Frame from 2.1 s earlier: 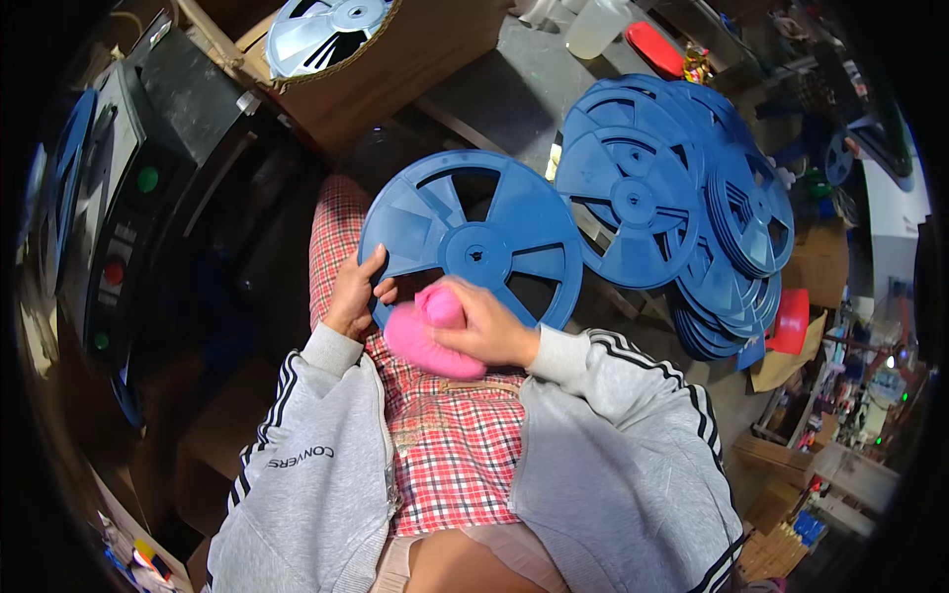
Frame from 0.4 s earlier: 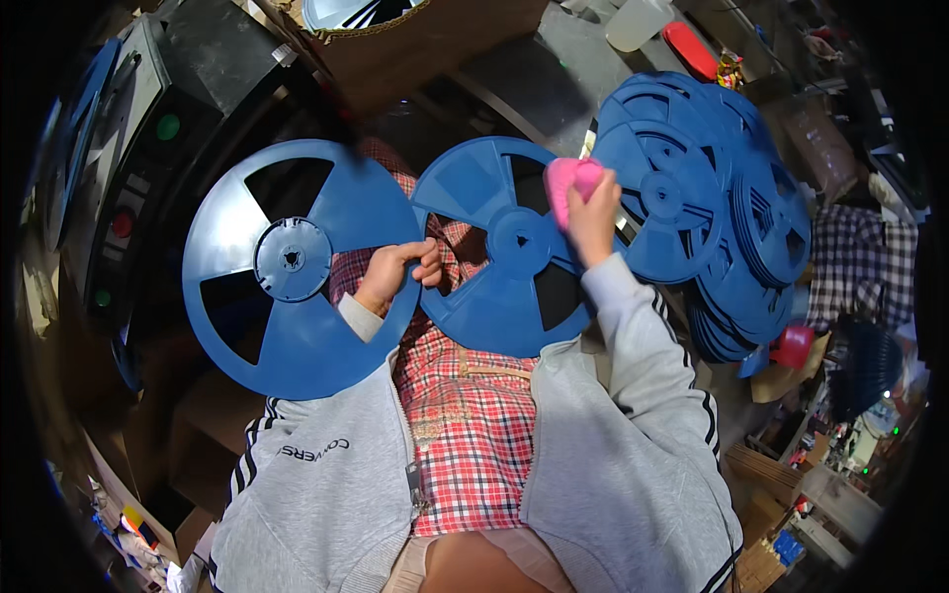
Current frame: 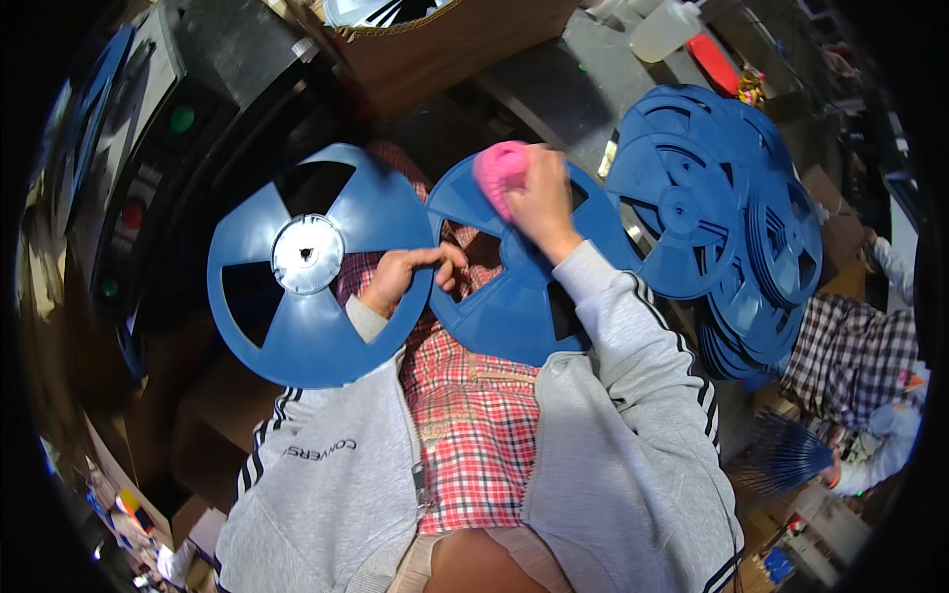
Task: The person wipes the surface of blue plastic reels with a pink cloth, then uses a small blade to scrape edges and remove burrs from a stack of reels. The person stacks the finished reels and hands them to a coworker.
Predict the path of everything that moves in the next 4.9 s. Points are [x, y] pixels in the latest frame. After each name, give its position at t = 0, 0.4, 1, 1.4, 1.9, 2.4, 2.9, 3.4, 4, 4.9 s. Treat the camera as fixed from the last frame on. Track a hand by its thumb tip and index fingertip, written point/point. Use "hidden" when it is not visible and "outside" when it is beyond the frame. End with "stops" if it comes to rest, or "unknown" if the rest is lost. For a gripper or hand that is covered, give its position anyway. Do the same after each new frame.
pink cloth: [503, 175] [456, 211] [538, 240] [554, 247] [560, 230] [641, 272] [714, 293] [459, 314] [602, 181] [437, 227]
blue plastic reel: [311, 256] [308, 249] [317, 242] [314, 245] [313, 245] [320, 248] [323, 245] [329, 251] [320, 237] [324, 242]
left hand: [440, 246]/[460, 264] [415, 262]/[445, 246] [439, 223]/[450, 238] [434, 208]/[436, 237] [439, 222]/[436, 245] [446, 229]/[448, 244] [454, 237]/[458, 238] [442, 229]/[457, 235] [453, 230]/[448, 253] [412, 211]/[445, 211]
right hand: [511, 181]/[515, 154] [471, 225]/[462, 186] [544, 251]/[553, 224] [556, 259]/[567, 234] [556, 236]/[579, 211] [654, 247]/[635, 243] [754, 237]/[692, 199] [461, 325]/[461, 268] [597, 182]/[616, 170] [446, 244]/[430, 206]

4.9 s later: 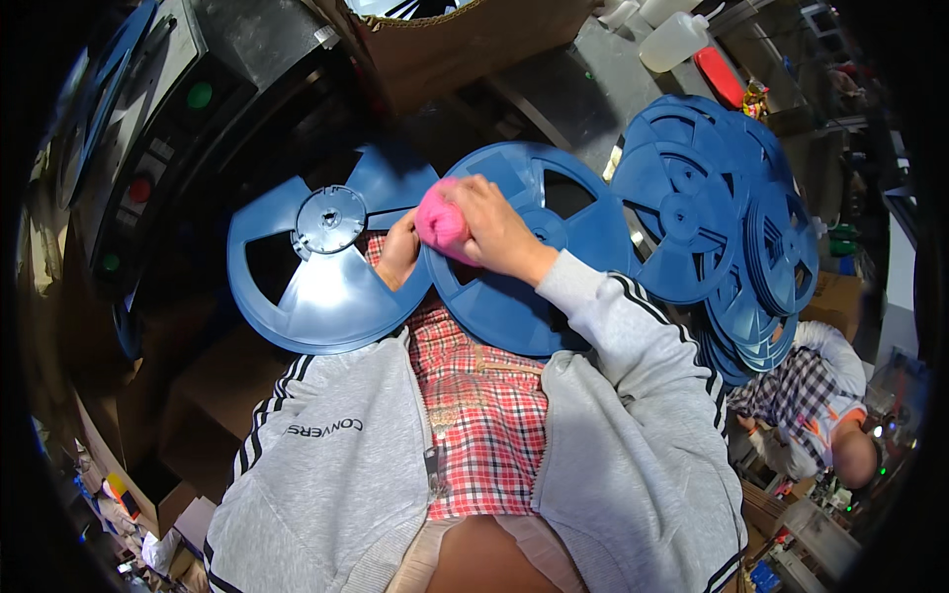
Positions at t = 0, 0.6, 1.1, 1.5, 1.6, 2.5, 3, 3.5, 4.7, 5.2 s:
pink cloth: [446, 219] [498, 311] [566, 308] [480, 308] [520, 325] [739, 261] [507, 282] [568, 216] [599, 223] [552, 269]
small stack of blue reels: [537, 240] [540, 243] [531, 240] [532, 243] [531, 241] [540, 250] [551, 262] [545, 260] [542, 255] [537, 243]
left hand: [422, 203]/[453, 204] [443, 202]/[454, 213] [434, 200]/[444, 213] [439, 206]/[447, 229] [438, 205]/[447, 218] [453, 223]/[457, 227] [456, 256]/[468, 256] [454, 265]/[467, 257] [443, 257]/[456, 242] [442, 236]/[457, 212]
right hand: [454, 237]/[442, 198] [501, 336]/[499, 303] [567, 324]/[574, 299] [481, 317]/[488, 289] [513, 327]/[515, 291] [748, 252]/[679, 172] [521, 292]/[513, 253] [565, 226]/[581, 203] [602, 224]/[621, 207] [554, 277]/[565, 247]

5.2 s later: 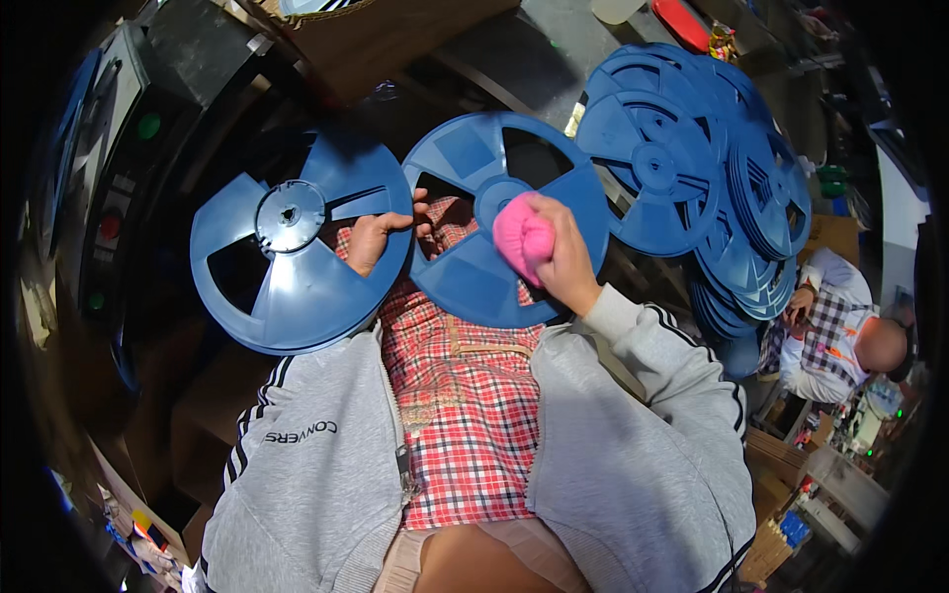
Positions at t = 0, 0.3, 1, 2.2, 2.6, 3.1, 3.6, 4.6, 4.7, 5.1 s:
pink cloth: [523, 236] [476, 246] [430, 203] [475, 304] [572, 244] [645, 193] [565, 59] [523, 47] stops
small stack of blue reels: [506, 212] [505, 212] [511, 219] [503, 219] [501, 211] [481, 213] [454, 186] [525, 158] [529, 157] hidden
left hand: [406, 219]/[419, 193] [400, 224]/[421, 208] [376, 235]/[401, 234] [402, 224]/[421, 196] [402, 229]/[416, 206] [395, 181]/[397, 161] [358, 173]/[354, 182] [464, 282]/[471, 241] [474, 289]/[495, 249] [447, 188]/[445, 162]
right hand: [527, 244]/[533, 211] [478, 262]/[479, 229] [425, 218]/[416, 183] [480, 320]/[468, 289] [568, 236]/[574, 211] [664, 176]/[643, 166] [586, 39]/[579, 39] [698, 73]/[580, 58] [700, 77]/[627, 66] unknown

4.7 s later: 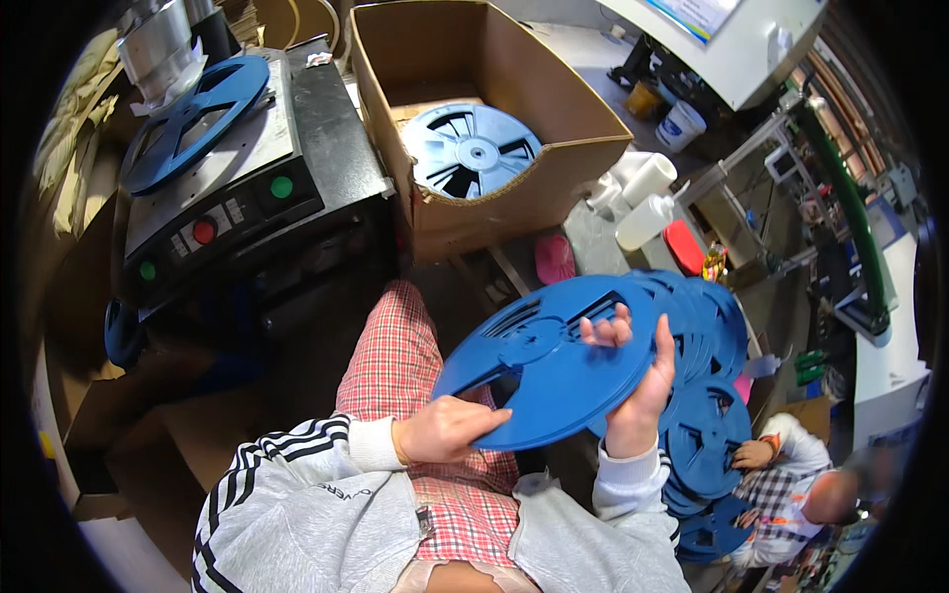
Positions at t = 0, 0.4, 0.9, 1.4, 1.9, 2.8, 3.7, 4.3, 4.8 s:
small stack of blue reels: [546, 357] [640, 73] [490, 140] [485, 152] stops
thick stack of blue reels: [679, 338] [679, 338] [679, 338] [679, 338] [679, 338] [691, 330] [670, 323] [724, 287] [535, 335]
left hand: [484, 436]/[512, 412] [475, 362]/[479, 342] [463, 346]/[466, 336] [455, 349]/[461, 338] [468, 350]/[473, 347] [557, 384]/[568, 373] [561, 372]/[561, 346] [602, 367]/[607, 342] [511, 333]/[502, 349]
right hand: [667, 318]/[623, 310] [614, 102]/[630, 97] [423, 173]/[447, 160] [422, 144]/[435, 140] [561, 396]/[580, 385] [613, 366]/[628, 356] [597, 371]/[614, 356] [627, 346]/[646, 344] [614, 341]/[627, 332]

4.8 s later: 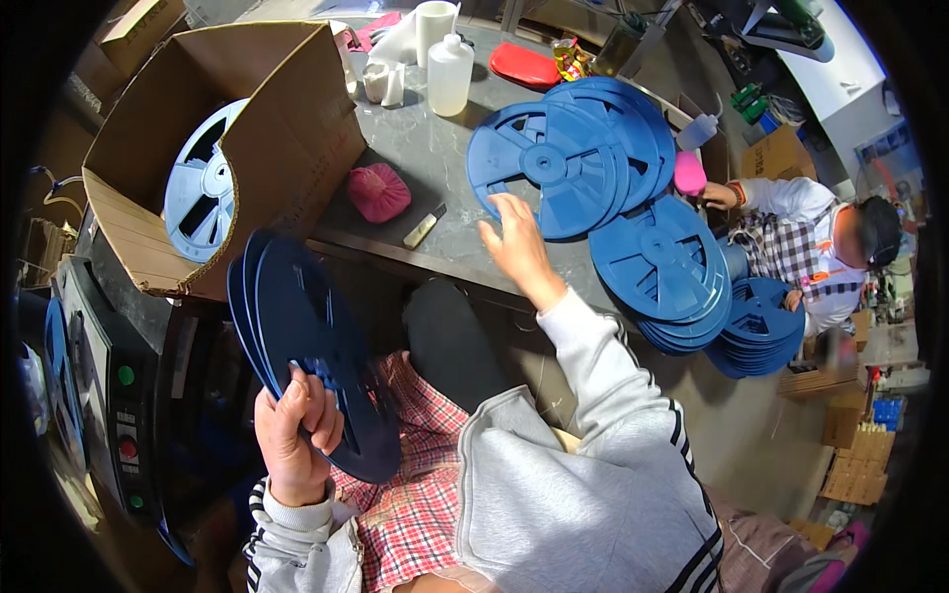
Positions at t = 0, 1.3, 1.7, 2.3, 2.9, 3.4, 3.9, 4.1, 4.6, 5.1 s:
thick stack of blue reels: [314, 356] [346, 326] [329, 356] [367, 344] [396, 314] [401, 318] [366, 349] [359, 349] [356, 349] [344, 346]
blue plastic reel: hidden hidden hidden hidden hidden hidden [625, 137] [625, 137] [611, 134] [585, 101]
left hand: [289, 377]/[301, 391] [324, 394]/[335, 355] [292, 383]/[304, 367] [336, 367]/[344, 331] [317, 370]/[331, 342] [339, 391]/[346, 349] [335, 421]/[343, 363] [305, 419]/[309, 374] [286, 438]/[297, 395] [309, 430]/[316, 384]
right hand: [483, 229]/[491, 207] [360, 426]/[343, 380] [517, 185]/[530, 168] [401, 315]/[411, 283] [540, 170]/[567, 141] [559, 143]/[574, 132] [371, 443]/[363, 389] [370, 411]/[369, 383] [564, 156]/[580, 146] [562, 144]/[577, 135]

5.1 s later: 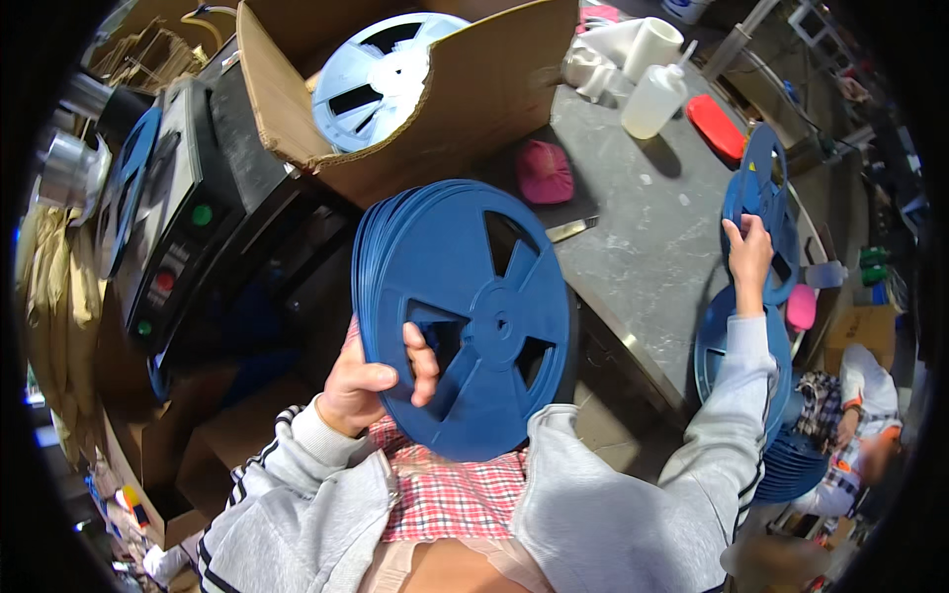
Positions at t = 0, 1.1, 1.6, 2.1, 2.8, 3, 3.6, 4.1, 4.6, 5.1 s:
small blade with pale handle: [571, 228] [571, 228] [571, 228] [571, 228] [571, 228] [571, 228] [586, 236] [510, 362] [410, 399] [393, 423]
thick stack of blue reels: [474, 319] [440, 348] [469, 349] [445, 352] [434, 374] [422, 370] [385, 346] [341, 363] [347, 372] [354, 363]
blue plastic reel: [762, 196] [471, 361] hidden hidden hidden hidden hidden hidden hidden hidden
left hand: [387, 377]/[415, 334] [444, 467]/[466, 403] [425, 449]/[468, 398] [426, 452]/[452, 388] [425, 452]/[449, 383] [417, 441]/[443, 372] [379, 393]/[410, 336] [341, 419]/[370, 363] [341, 438]/[367, 383] [347, 441]/[373, 377]
right hand: [726, 225]/[741, 223] [562, 217]/[477, 229] [637, 238]/[494, 200] [553, 234]/[507, 240] [435, 456]/[429, 351] [559, 237]/[567, 203] [574, 234]/[598, 228] [513, 378]/[504, 311] [428, 427]/[402, 372] [427, 444]/[393, 393]

